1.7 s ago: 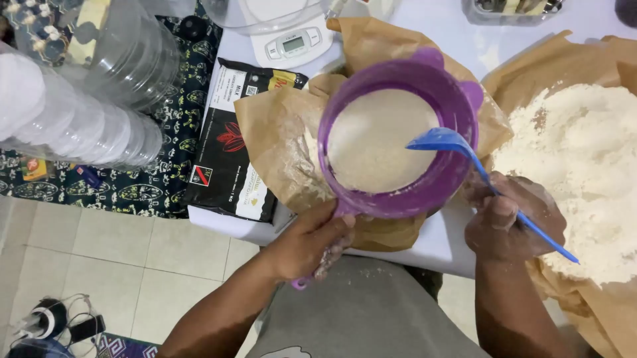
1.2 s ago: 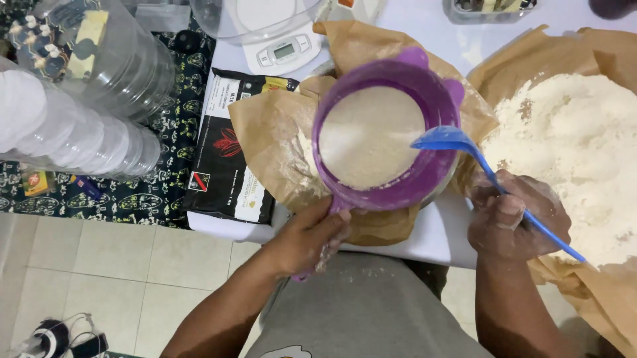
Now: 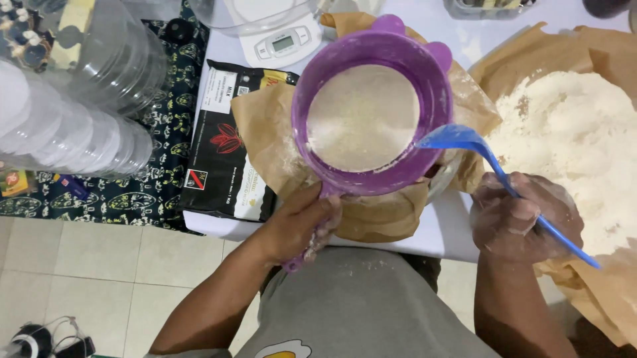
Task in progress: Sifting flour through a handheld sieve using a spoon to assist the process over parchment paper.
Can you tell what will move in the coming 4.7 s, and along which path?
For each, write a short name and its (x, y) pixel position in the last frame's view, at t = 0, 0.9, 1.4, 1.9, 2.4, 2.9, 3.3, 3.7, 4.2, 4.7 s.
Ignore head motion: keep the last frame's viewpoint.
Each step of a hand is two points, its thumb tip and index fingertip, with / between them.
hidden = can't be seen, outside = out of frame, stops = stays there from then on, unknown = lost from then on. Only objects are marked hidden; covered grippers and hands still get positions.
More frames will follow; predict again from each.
purple plastic sieve: (371, 114) (395, 129) (382, 119) (353, 97) (364, 103) (381, 120) (383, 125) (381, 128) stops
blue plastic spoon: (500, 175) (497, 158) (503, 157) (505, 149) (482, 142) (439, 117) (411, 116) (426, 110) (427, 101) (418, 121)
left hand: (335, 196)/(340, 213) (348, 203)/(343, 219) (334, 192)/(340, 202) (309, 182)/(321, 183) (321, 192)/(335, 186) (344, 199)/(338, 216) (353, 206)/(347, 220) (351, 200)/(362, 208) (357, 204)/(354, 218) (355, 202)/(369, 206)
right hand: (514, 180)/(527, 172) (524, 187)/(509, 158) (529, 182)/(514, 157) (534, 172)/(521, 150) (500, 158)/(487, 143) (437, 108)/(422, 116) (403, 108)/(413, 118) (423, 100)/(420, 108) (424, 96)/(420, 107) (409, 116)/(408, 129)

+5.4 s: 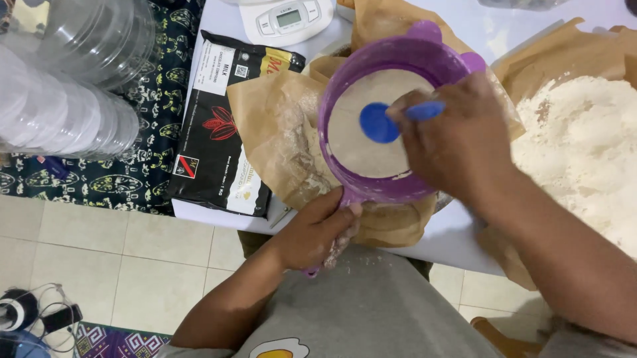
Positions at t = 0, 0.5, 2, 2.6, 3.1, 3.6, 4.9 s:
purple plastic sieve: (392, 121) (393, 122) (373, 112) (336, 79) (350, 69) (355, 71) (370, 82)
blue plastic spoon: (401, 115) (456, 122) (629, 169) outside outside outside (590, 159)
left hand: (357, 206)/(361, 216) (350, 206)/(354, 216) (337, 210)/(331, 226) (328, 191)/(338, 178) (326, 186)/(336, 176) (336, 187)/(346, 176) (336, 203)/(346, 196)
right hand: (394, 104)/(400, 113) (449, 117)/(441, 128) outside outside outside outside (614, 164)/(602, 156)

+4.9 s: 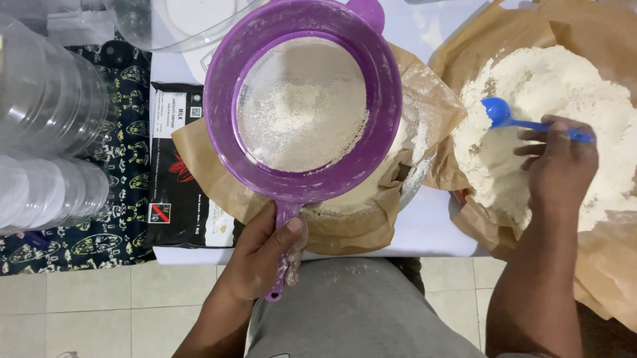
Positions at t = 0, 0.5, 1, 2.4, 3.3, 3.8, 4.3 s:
purple plastic sieve: (303, 101) (315, 100) (324, 100) (327, 108) (339, 118) (334, 117) (359, 133)
blue plastic spoon: (538, 126) (541, 81) (531, 90) (521, 125) (546, 114) (590, 108) hidden
left hand: (296, 222)/(307, 212) (306, 219)/(319, 196) (310, 215)/(323, 189) (318, 221)/(327, 211) (327, 226)/(332, 230) (330, 223)/(342, 210) (352, 232)/(350, 241)
right hand: (559, 126)/(547, 121) (576, 76)/(548, 74) (562, 87)/(544, 90) (538, 98)/(528, 122) (596, 71)/(577, 96) (625, 104)/(630, 96) unknown

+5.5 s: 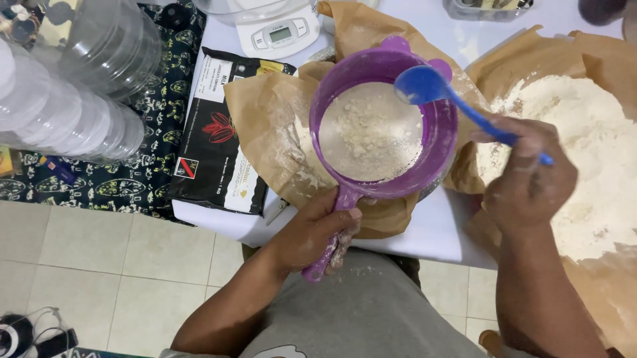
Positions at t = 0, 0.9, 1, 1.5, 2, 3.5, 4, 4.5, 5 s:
purple plastic sieve: (382, 125) (368, 108) (367, 109) (369, 109) stops
blue plastic spoon: (474, 116) (554, 122) (548, 125) (543, 153) (546, 171) (490, 104) (421, 113) stops
left hand: (358, 212)/(359, 217) (338, 204)/(334, 212) (338, 204)/(334, 211) (339, 202)/(337, 211) (340, 205)/(336, 212) (356, 196)/(367, 192) (349, 196)/(364, 185) (347, 198)/(352, 201) (347, 197)/(359, 186)
right hand: (528, 142)/(500, 128) (591, 134)/(574, 129) (587, 133)/(567, 129) (584, 153)/(561, 156) (595, 162)/(570, 168) (544, 69)/(532, 86) (419, 226)/(392, 228) unknown

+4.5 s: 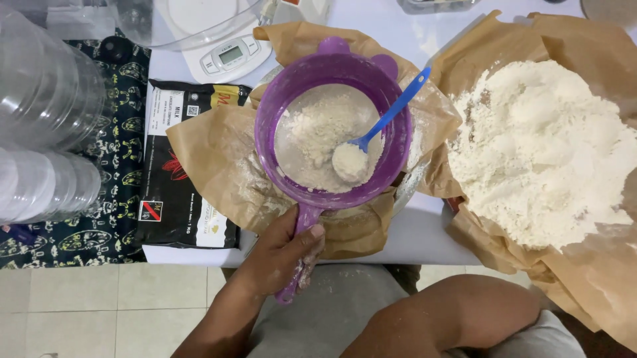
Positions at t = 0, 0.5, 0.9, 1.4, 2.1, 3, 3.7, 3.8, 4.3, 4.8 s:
purple plastic sieve: (333, 132) (333, 132) (332, 133) (337, 136) (331, 156) (327, 163) (349, 154) (350, 154) (345, 157) (341, 155)
blue plastic spoon: (385, 119) (385, 119) (385, 119) (385, 119) (385, 119) (398, 166) (417, 175) (427, 162) (386, 153) (404, 183)
left hand: (319, 227)/(325, 228) (318, 228)/(331, 211) (316, 230)/(328, 221) (322, 233)/(335, 220) (323, 253)/(320, 258) (318, 272)/(328, 236) (337, 256)/(330, 264) (337, 257)/(333, 262) (333, 258)/(322, 268) (331, 254)/(321, 260)

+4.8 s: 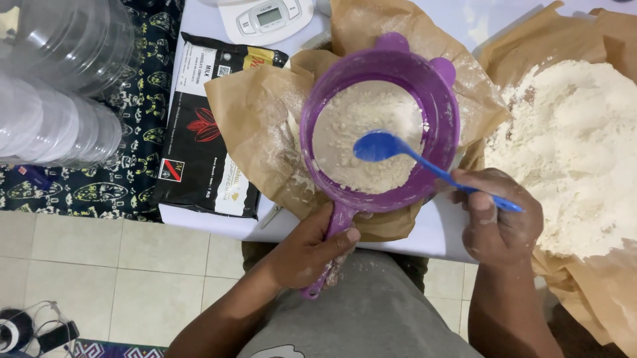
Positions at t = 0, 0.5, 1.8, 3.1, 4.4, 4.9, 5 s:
purple plastic sieve: (379, 131) (380, 127) (385, 132) (383, 116) (394, 123) (425, 127) (414, 132)
blue plastic spoon: (436, 170) (409, 164) (429, 168) (413, 194) (466, 162) (425, 130) (424, 148)
left hand: (356, 231)/(343, 237) (360, 232)/(354, 236) (359, 233)/(344, 241) (358, 227)/(350, 233) (372, 234)/(359, 245) (392, 237)/(393, 236) (386, 236)/(378, 245)
right hand: (481, 192)/(460, 178) (429, 179)/(418, 171) (468, 182)/(447, 172) (440, 211)/(430, 202) (526, 186)/(496, 171) (475, 163)/(448, 149) (475, 174)/(449, 159)

